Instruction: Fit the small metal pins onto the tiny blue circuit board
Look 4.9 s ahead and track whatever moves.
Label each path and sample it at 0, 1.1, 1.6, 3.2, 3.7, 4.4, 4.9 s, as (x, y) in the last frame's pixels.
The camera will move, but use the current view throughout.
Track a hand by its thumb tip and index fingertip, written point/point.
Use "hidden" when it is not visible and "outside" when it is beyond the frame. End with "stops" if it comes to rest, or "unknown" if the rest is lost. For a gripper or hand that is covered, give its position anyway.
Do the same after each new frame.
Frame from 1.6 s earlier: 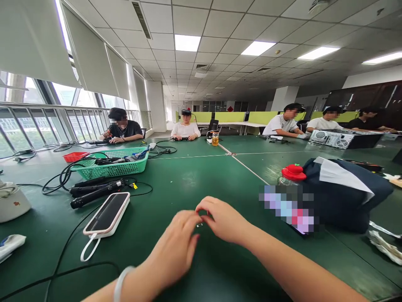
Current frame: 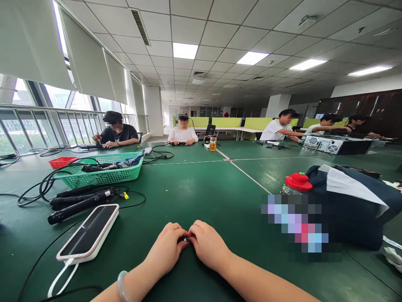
right hand: (193, 237)/(190, 241) (195, 240)/(192, 242) (191, 241)/(190, 239) (202, 227)/(199, 231) (191, 244)/(189, 240) (191, 244)/(192, 236) (197, 241)/(193, 235)

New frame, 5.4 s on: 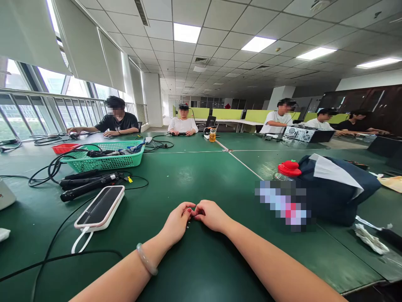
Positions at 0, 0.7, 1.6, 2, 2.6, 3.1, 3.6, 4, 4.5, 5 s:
tiny blue circuit board: hidden hidden (191, 205) (191, 210) (190, 209) (188, 210) (182, 206) (183, 206) (185, 213) (186, 212)
left hand: (191, 208)/(195, 207) (183, 203)/(187, 206) (186, 215)/(195, 201) (190, 215)/(195, 201) (188, 214)/(195, 201) (189, 216)/(195, 200) (182, 208)/(187, 205) (185, 210)/(187, 206) (190, 218)/(190, 213) (191, 218)/(190, 212)
right hand: (196, 218)/(196, 218) (193, 213)/(191, 213) (193, 207)/(192, 213) (195, 204)/(193, 210) (194, 207)/(192, 212) (191, 210)/(192, 216) (194, 217)/(195, 218) (197, 213)/(196, 216) (190, 213)/(190, 216) (191, 212)/(191, 215)

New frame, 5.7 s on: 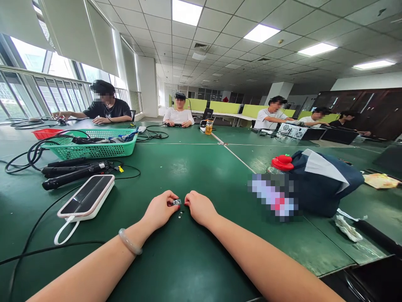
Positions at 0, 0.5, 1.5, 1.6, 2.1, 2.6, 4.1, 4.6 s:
small metal pin: (181, 212) (181, 212) (181, 212) (181, 212) (181, 212) (181, 212) hidden (184, 198)
right hand: (187, 201)/(187, 205) (184, 203)/(181, 205) (181, 216)/(180, 213) (182, 215)/(181, 215) (185, 207)/(185, 209) (184, 201)/(182, 203) (178, 216)/(178, 218) (191, 198)/(184, 201)

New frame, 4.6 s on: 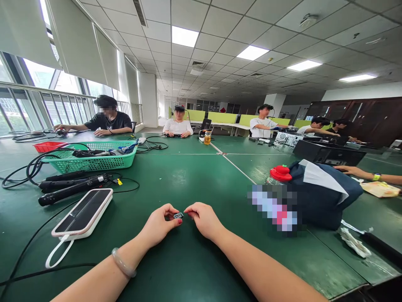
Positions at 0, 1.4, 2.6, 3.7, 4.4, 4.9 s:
left hand: (181, 220)/(178, 216) (181, 221)/(178, 216) (183, 223)/(179, 218) (184, 215)/(185, 210) (132, 210)/(141, 205) (133, 210)/(135, 209)
right hand: (191, 212)/(184, 215) (191, 218)/(186, 218) (187, 214)/(184, 219) (180, 220)/(183, 218) (185, 215)/(186, 214) (187, 213)/(187, 215)

